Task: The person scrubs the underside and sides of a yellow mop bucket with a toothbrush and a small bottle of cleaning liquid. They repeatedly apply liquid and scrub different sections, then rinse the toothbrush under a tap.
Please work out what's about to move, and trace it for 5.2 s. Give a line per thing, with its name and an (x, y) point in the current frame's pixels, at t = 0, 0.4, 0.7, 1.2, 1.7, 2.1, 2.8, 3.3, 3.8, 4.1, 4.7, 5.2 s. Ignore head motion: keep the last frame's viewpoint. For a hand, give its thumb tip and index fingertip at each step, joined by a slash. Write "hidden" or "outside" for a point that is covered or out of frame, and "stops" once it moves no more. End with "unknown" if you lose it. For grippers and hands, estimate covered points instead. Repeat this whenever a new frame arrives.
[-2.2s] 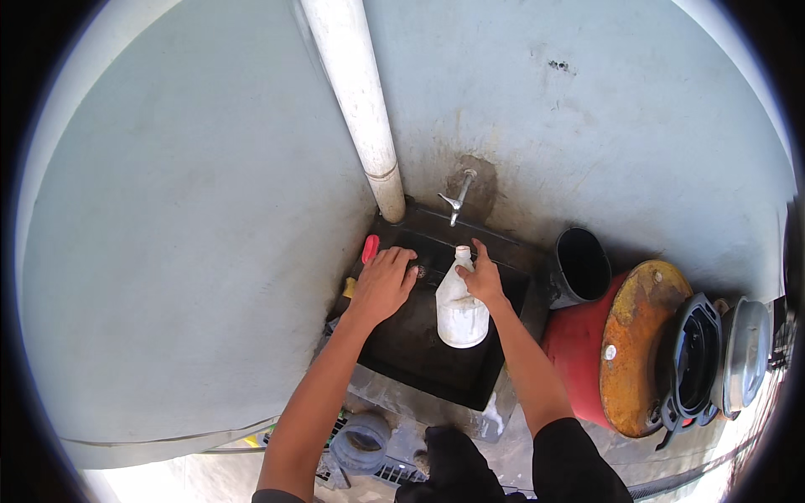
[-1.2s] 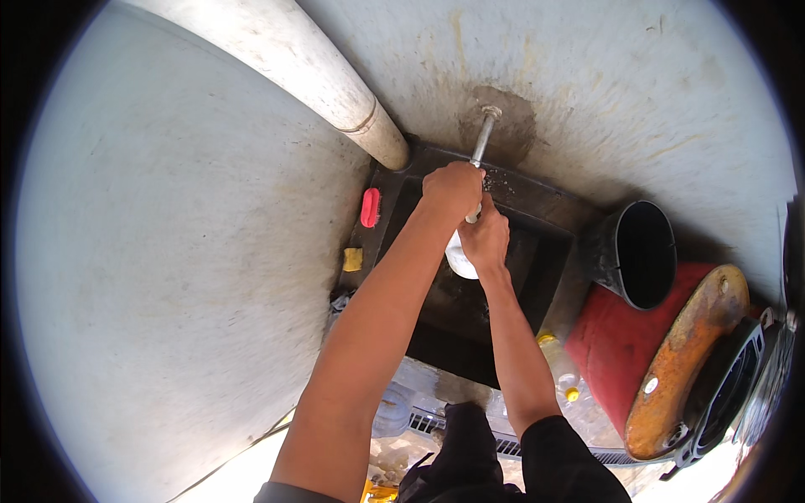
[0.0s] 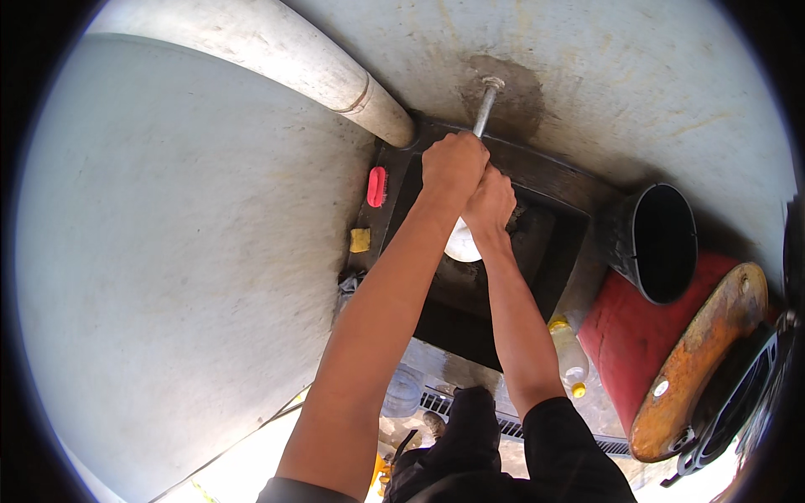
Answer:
white plastic jug: (462, 240) (463, 240) (464, 240) (466, 240) (472, 234) (474, 233) stops
right hand: (458, 168)/(470, 154) (456, 172)/(469, 164) stops

